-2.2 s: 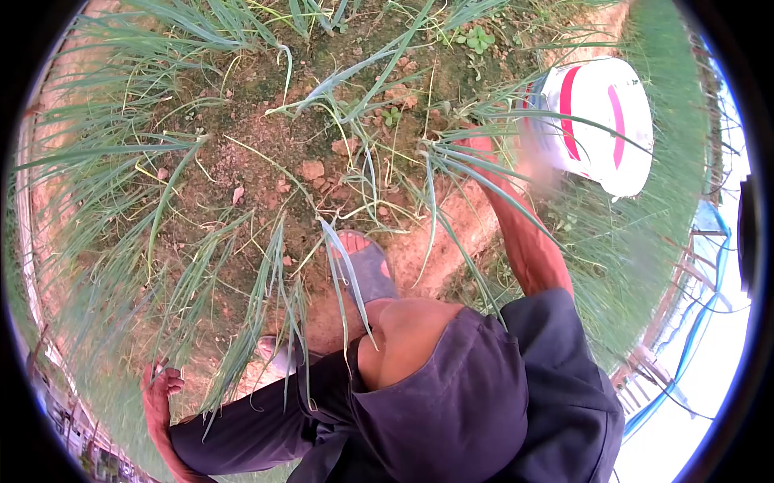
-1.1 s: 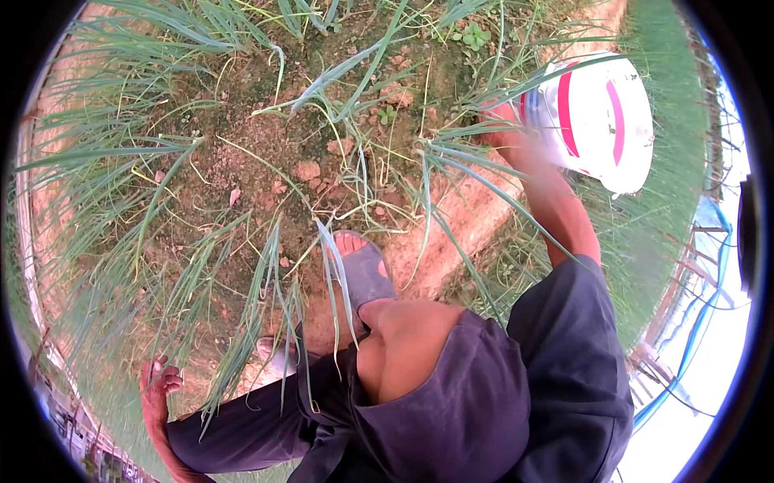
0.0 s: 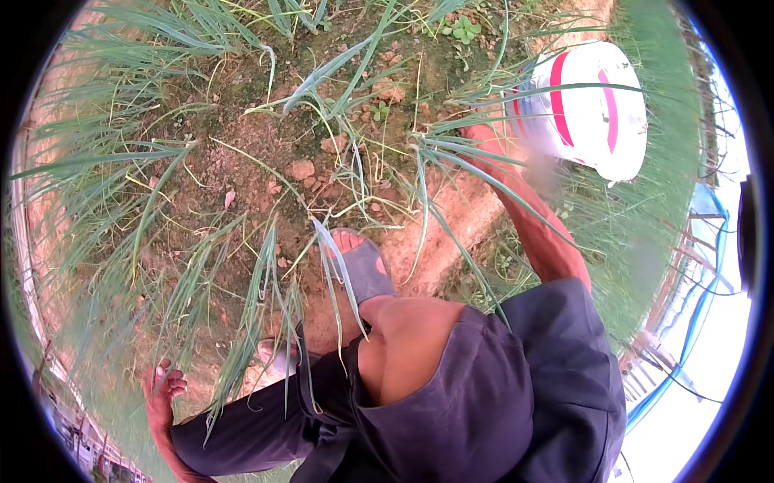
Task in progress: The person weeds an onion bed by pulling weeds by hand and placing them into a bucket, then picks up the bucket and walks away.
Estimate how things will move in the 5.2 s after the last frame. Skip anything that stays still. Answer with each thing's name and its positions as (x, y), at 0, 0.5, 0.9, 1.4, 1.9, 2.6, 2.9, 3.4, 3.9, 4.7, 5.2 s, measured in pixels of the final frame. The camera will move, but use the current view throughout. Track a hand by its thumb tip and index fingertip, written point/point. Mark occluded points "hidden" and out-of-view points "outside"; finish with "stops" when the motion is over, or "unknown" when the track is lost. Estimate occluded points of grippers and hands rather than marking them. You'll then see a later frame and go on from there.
left hand: (159, 367)/(168, 364) (157, 365)/(166, 362) (156, 364)/(166, 361) (157, 366)/(166, 362) (157, 364)/(166, 360) (166, 374)/(169, 363) (167, 380)/(168, 369) (167, 384)/(171, 378) (167, 382)/(169, 376) (168, 391)/(172, 383) (170, 392)/(172, 383)
right hand: (451, 140)/(453, 134) (443, 126)/(445, 124) (453, 106)/(441, 107) (441, 110)/(440, 111) (444, 121)/(450, 117) (650, 98)/(664, 99) (501, 181)/(503, 186) (400, 112)/(395, 99) (389, 114)/(387, 113) (339, 107)/(327, 90) (336, 109)/(342, 106)

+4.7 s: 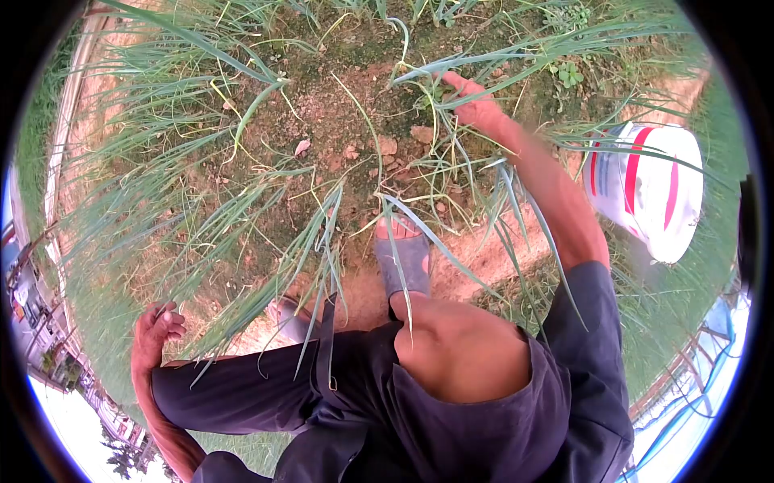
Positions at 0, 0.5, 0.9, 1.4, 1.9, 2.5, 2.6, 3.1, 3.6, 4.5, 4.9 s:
small green weed sprig: hidden hidden hidden hidden hidden (709, 183) (692, 177) hidden hidden hidden hidden
left hand: (166, 311)/(172, 305) (169, 313)/(173, 305) (168, 312)/(172, 304) (168, 310)/(173, 302) (169, 307)/(173, 299) (110, 260)/(106, 236) (95, 230)/(96, 203) (302, 136)/(289, 140) (320, 119)/(283, 99) (317, 119)/(282, 102) (317, 122)/(279, 103)
right hand: (443, 101)/(436, 81) (438, 102)/(443, 102) (438, 94)/(442, 93) (428, 110)/(429, 101) (422, 106)/(422, 100) (701, 176)/(705, 171) (710, 212)/(717, 208) (550, 7)/(556, 13) (448, 23)/(438, 9) outside outside

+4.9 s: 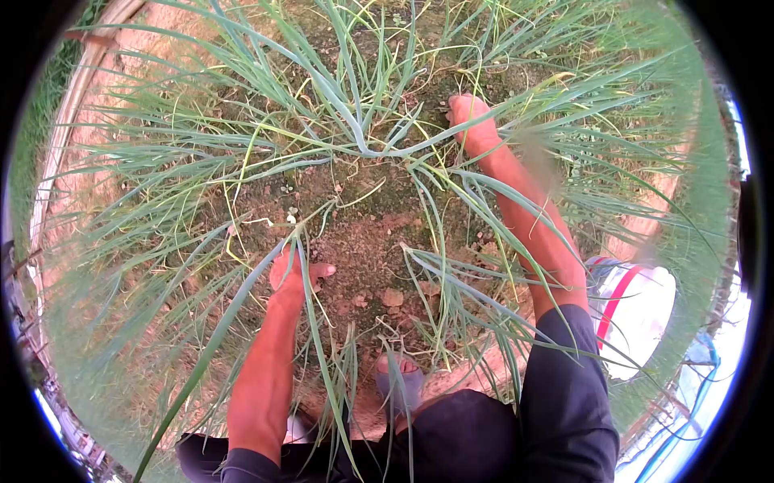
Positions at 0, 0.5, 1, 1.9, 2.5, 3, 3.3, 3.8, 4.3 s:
handful of small weeds: hidden hidden hidden hidden hidden (277, 211) (295, 185) hidden hidden
left hand: (330, 273)/(289, 239) (338, 270)/(296, 241) (325, 271)/(296, 242) (316, 270)/(285, 258) (314, 270)/(287, 259) (313, 269)/(286, 259) (315, 270)/(285, 255) (315, 269)/(286, 257) (317, 268)/(288, 244)
right hand: (451, 112)/(458, 113) (423, 107)/(421, 105) (419, 98)/(423, 101) (324, 247)/(327, 240) (290, 192)/(287, 181) (274, 229)/(291, 213) (290, 181)/(296, 182) (375, 210)/(384, 204) (374, 184)/(374, 171)

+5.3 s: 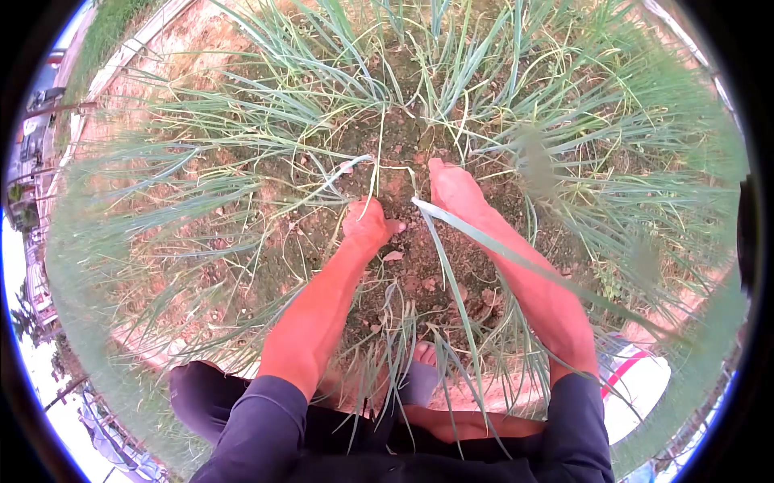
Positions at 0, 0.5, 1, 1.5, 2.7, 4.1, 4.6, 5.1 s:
left hand: (401, 226)/(369, 211) (399, 228)/(369, 207) (396, 224)/(368, 207) (401, 224)/(367, 205) (402, 224)/(367, 207) (386, 220)/(369, 207) (385, 218)/(367, 206) (382, 215)/(367, 202)
right hand: (437, 177)/(440, 172) (420, 57)/(418, 54) (419, 58)/(421, 55) (393, 52)/(392, 61) (383, 47)/(374, 42) (372, 52)/(375, 52) (345, 46)/(348, 43) (347, 41)/(357, 40)

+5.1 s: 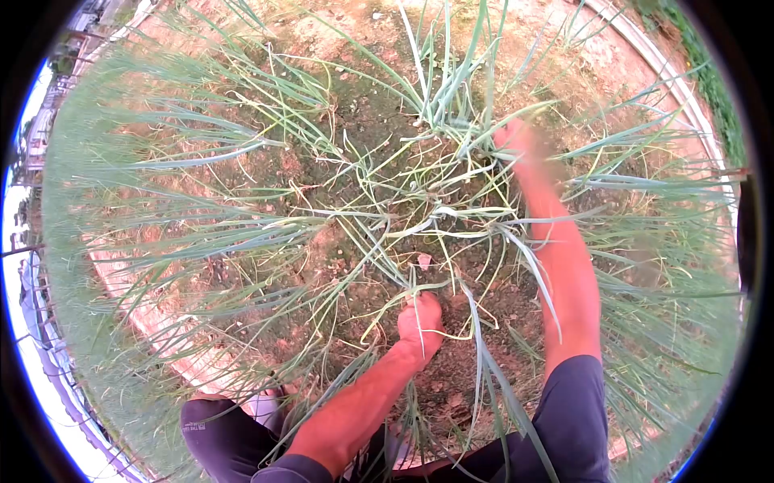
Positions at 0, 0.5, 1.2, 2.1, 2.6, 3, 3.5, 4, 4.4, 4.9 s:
handful of small weeds: hidden (578, 237) (590, 371) hidden hidden hidden hidden hidden hidden hidden
left hand: (432, 319)/(426, 302) (436, 324)/(424, 302) (385, 264)/(376, 248) (390, 265)/(367, 229) (389, 261)/(366, 227) (386, 258)/(366, 228) (388, 257)/(368, 231) (387, 260)/(366, 228) (381, 252)/(365, 227) (390, 260)/(369, 227)
right hand: (498, 130)/(507, 133) (581, 209)/(575, 204) (597, 368)/(600, 354) (474, 91)/(480, 97) (471, 65)/(476, 71) (473, 69)/(479, 72) (446, 64)/(447, 62) (443, 65)/(450, 64) (466, 70)/(475, 70) (446, 69)/(449, 78)

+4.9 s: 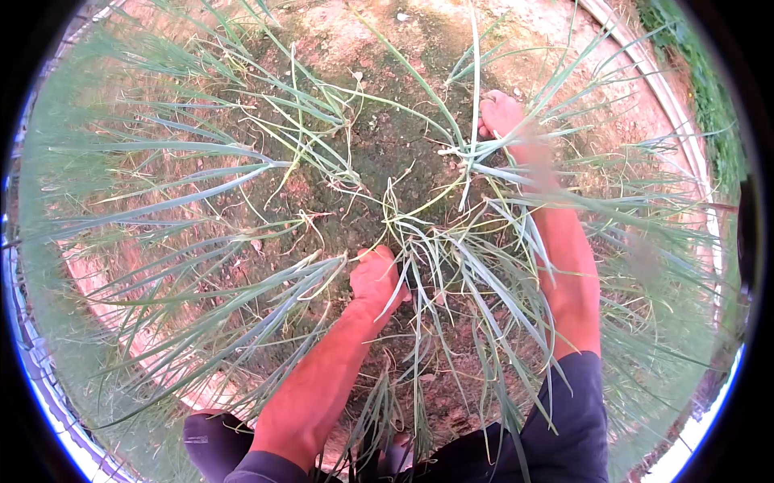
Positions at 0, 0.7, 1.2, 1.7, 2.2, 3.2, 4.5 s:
handful of small weeds: hidden hidden hidden (629, 276) outside hidden hidden
left hand: (404, 293)/(383, 259) (408, 270)/(388, 254) (396, 284)/(380, 260) (404, 299)/(383, 265) (384, 327)/(372, 301) outside/(233, 463) outside
right hand: (481, 98)/(482, 108) (378, 127)/(390, 110) (414, 106)/(417, 102) (631, 274)/(623, 265) outside outside outside

